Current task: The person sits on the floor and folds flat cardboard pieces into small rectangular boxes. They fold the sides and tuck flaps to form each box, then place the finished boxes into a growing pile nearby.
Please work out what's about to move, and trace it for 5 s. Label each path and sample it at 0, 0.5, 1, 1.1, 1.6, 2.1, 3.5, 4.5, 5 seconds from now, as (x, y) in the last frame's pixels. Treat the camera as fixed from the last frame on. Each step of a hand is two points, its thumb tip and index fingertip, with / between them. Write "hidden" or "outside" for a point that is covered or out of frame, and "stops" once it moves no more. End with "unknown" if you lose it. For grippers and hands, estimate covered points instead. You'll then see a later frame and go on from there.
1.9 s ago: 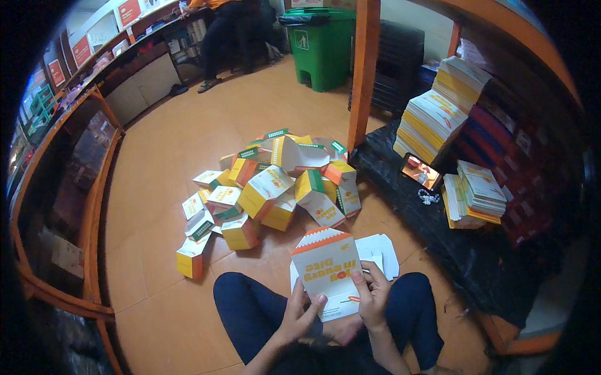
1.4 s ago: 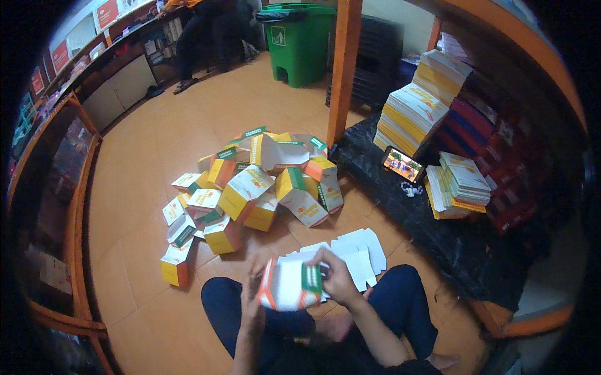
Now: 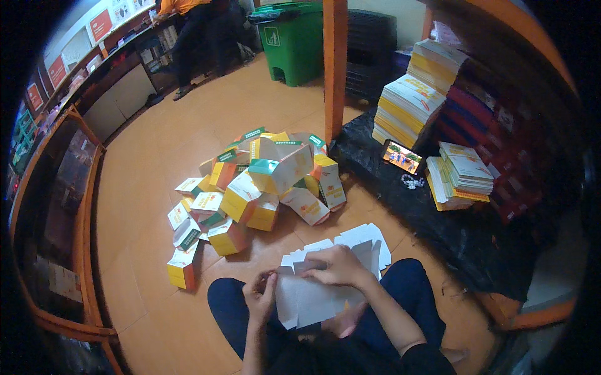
printed cardboard food box: (324, 289) (367, 312) (317, 323) (309, 321) (301, 316) (294, 310) (288, 293) (292, 286) (283, 289)
left hand: (276, 277)/(274, 269) (286, 282)/(286, 280) (303, 294)/(286, 280) (291, 292)/(277, 277) (290, 298)/(287, 295) (288, 292)/(280, 276) (295, 288)/(288, 272) (282, 285)/(273, 268) (310, 311)/(299, 278)
right hand: (308, 274)/(308, 261) (307, 287)/(299, 279) (311, 295)/(309, 277) (304, 300)/(300, 283) (302, 293)/(307, 286) (296, 289)/(287, 268) (303, 286)/(305, 281) (293, 300)/(293, 280) (327, 278)/(332, 273)

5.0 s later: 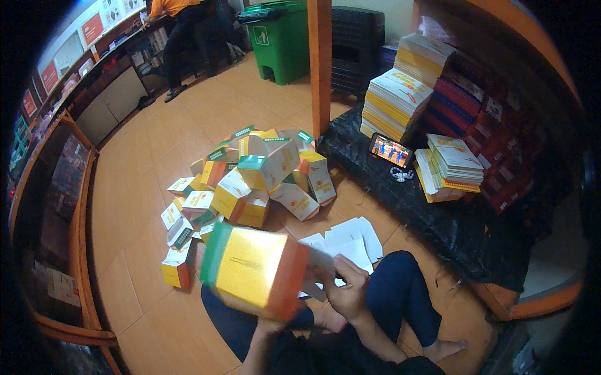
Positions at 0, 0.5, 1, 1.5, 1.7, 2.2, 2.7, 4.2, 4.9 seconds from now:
printed cardboard food box: (258, 270) (239, 269) (252, 284) (266, 283) (269, 284) (270, 272) (291, 272) (278, 276) (250, 279)
left hand: (300, 303)/(288, 271) (297, 284)/(295, 284) (280, 285)/(280, 276) (301, 286)/(302, 283) (298, 284)/(298, 280) (280, 280)/(275, 266) (293, 281)/(285, 262) (283, 285)/(279, 279) (275, 280)/(261, 268)
right hand: (316, 269)/(320, 265) (314, 277)/(313, 267) (311, 297)/(296, 281) (312, 284)/(314, 278) (310, 288)/(309, 280) (313, 279)/(315, 260) (302, 280)/(302, 272) (289, 288)/(286, 278) (298, 282)/(295, 267)

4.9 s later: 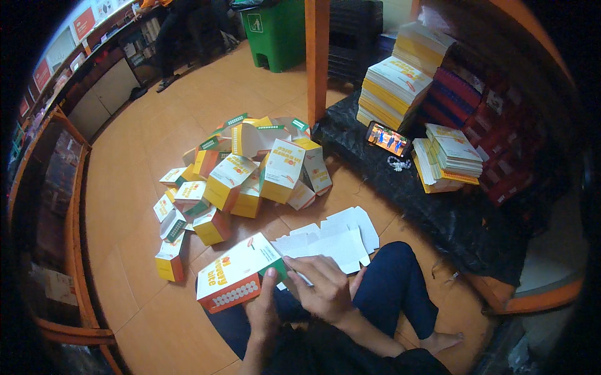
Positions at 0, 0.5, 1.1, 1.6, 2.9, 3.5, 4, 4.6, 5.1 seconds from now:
printed cardboard food box: (244, 274) (249, 287) (252, 299) (243, 299) (260, 291) (272, 272) (306, 263) (293, 277) (298, 303)
left hand: (271, 274)/(256, 261) (288, 288)/(272, 274) (284, 298)/(278, 283) (275, 298)/(274, 284) (275, 287)/(276, 274) (282, 280)/(281, 268) (290, 300)/(292, 291) (279, 278)/(273, 257) (261, 274)/(262, 268)
right hand: (294, 276)/(291, 260) (292, 292)/(296, 280) (296, 288)/(298, 277) (285, 289)/(276, 263) (300, 288)/(291, 275) (299, 287)/(298, 279) (328, 249)/(316, 233) (305, 261)/(304, 251) (289, 278)/(286, 260)

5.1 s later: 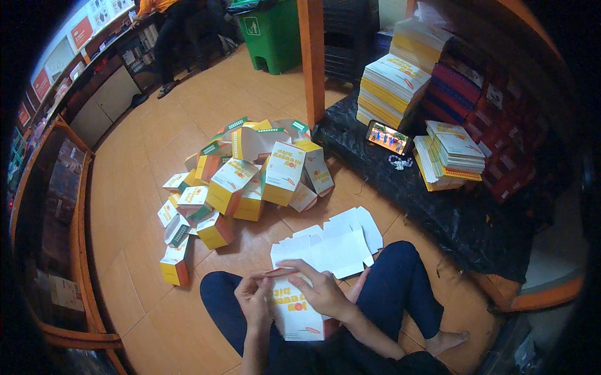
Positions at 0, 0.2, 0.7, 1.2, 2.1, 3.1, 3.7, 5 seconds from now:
printed cardboard food box: (300, 305) (277, 290) (280, 275) (275, 254) (312, 148) stops
printed cardboard food box: (321, 252) (321, 252) (321, 252) (321, 252) (319, 258) (326, 295) (295, 286) (251, 283)
left hand: (264, 277)/(264, 271) (246, 269)/(239, 260) (277, 293)/(274, 280) (231, 282)/(233, 264) (241, 285)/(244, 276) (265, 290)/(265, 275) (274, 290)/(251, 287) (265, 286)/(253, 267)
right hand: (291, 280)/(287, 263) (293, 287)/(290, 272) (303, 277)/(298, 260) (280, 248)/(285, 228) (308, 255)/(300, 237) (302, 280)/(296, 261) (296, 274)/(287, 255) (276, 290)/(268, 266)

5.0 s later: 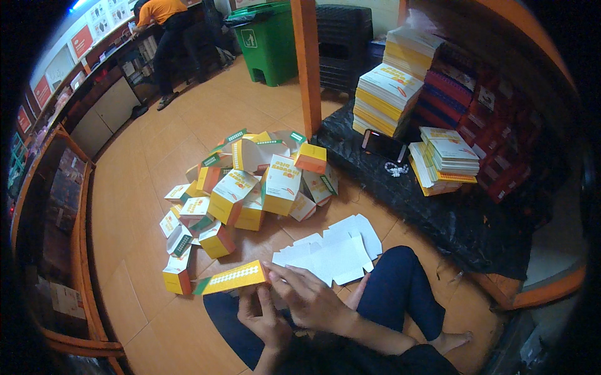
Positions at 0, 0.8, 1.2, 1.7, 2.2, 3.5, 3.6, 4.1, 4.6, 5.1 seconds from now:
printed cardboard food box: (254, 286) (244, 287) (264, 271) (268, 278) (272, 275) (257, 283) (264, 282) (275, 275) (295, 282) (292, 284)
left hand: (267, 290)/(255, 273) (249, 288)/(244, 276) (281, 287)/(279, 275) (270, 288)/(263, 271) (272, 282)/(269, 265) (286, 289)/(287, 284) (292, 289)/(298, 285) (295, 289)/(292, 276) (275, 286)/(280, 262) (294, 292)/(281, 284)
right hand: (278, 295)/(269, 271) (286, 291)/(272, 278) (288, 284)/(285, 272) (285, 291)/(286, 282) (284, 307)/(283, 274) (300, 294)/(291, 282) (305, 297)/(300, 290) (312, 299)/(308, 288) (320, 285)/(317, 274) (318, 287)/(321, 280)

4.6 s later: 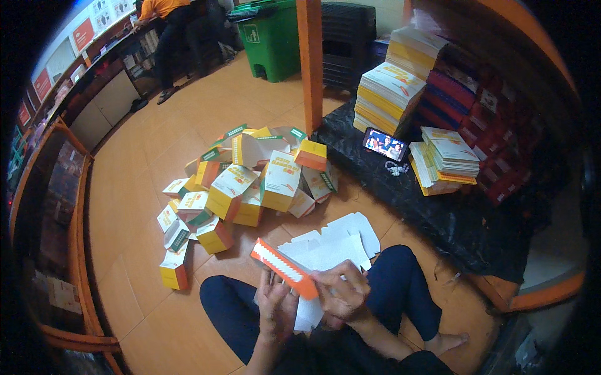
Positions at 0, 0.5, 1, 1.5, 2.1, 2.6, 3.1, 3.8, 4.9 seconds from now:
printed cardboard food box: (293, 279) (290, 282) (275, 266) (281, 256) (262, 274) (250, 296) (239, 290) (245, 298) (254, 302)
left hand: (273, 283)/(278, 259) (292, 290)/(279, 281) (289, 288)/(286, 282) (288, 292)/(287, 278) (290, 275)/(271, 260) (282, 288)/(269, 279) (289, 299)/(274, 286) (282, 298)/(261, 282) (295, 303)/(263, 277)
right hand: (318, 283)/(316, 272) (316, 285)/(320, 277) (300, 296)/(300, 284) (296, 291)/(290, 276) (310, 280)/(306, 263) (307, 291)/(313, 280) (296, 300)/(294, 286) (297, 299)/(289, 286) (305, 277)/(302, 262)

